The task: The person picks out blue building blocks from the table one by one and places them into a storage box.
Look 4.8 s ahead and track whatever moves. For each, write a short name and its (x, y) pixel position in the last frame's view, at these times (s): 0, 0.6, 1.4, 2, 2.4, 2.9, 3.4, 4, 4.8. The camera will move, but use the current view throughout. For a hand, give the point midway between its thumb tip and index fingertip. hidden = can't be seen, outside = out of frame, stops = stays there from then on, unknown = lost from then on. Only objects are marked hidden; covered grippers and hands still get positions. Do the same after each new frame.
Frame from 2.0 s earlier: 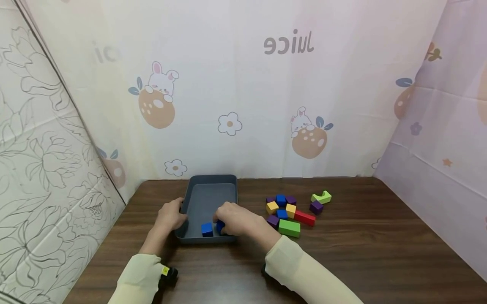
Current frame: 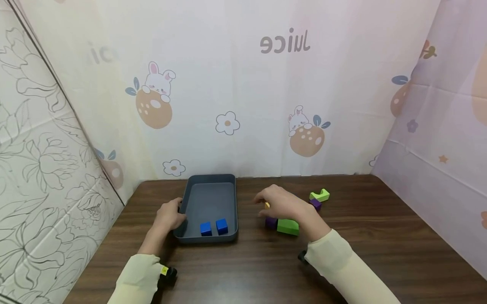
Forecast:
right hand: (264, 211) (279, 207) (286, 210) (282, 213) (280, 213) (283, 215) stops

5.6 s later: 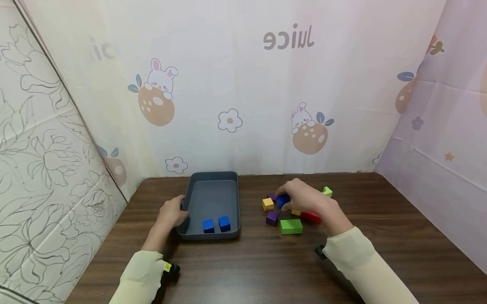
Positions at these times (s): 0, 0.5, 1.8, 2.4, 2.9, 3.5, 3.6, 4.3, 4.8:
blue cube block: (282, 201) (278, 202) (241, 199) (229, 202) (226, 206) (225, 209) (225, 209) (228, 213) (228, 213)
right hand: (287, 205) (281, 205) (243, 204) (231, 207) (228, 210) stops

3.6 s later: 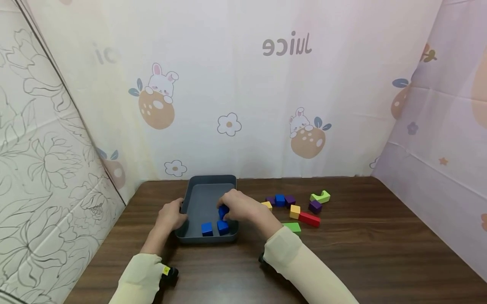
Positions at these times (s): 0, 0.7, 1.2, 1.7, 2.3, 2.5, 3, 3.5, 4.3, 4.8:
right hand: (227, 215) (227, 216) (230, 214) (234, 210) (247, 206) (254, 202) (273, 196) (279, 196) (285, 199) (285, 200)

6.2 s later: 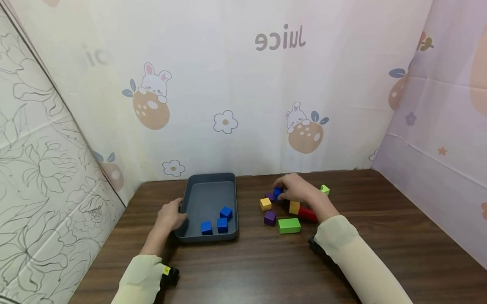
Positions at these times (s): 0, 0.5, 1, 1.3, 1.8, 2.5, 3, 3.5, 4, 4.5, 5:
blue cube block: (278, 193) (273, 192) (267, 192) (260, 193) (242, 193) (217, 201) (210, 203) (210, 210) (210, 210) (205, 217) (205, 217)
right hand: (283, 193) (278, 193) (271, 194) (264, 194) (246, 196) (221, 203) (213, 205) (213, 210) stops

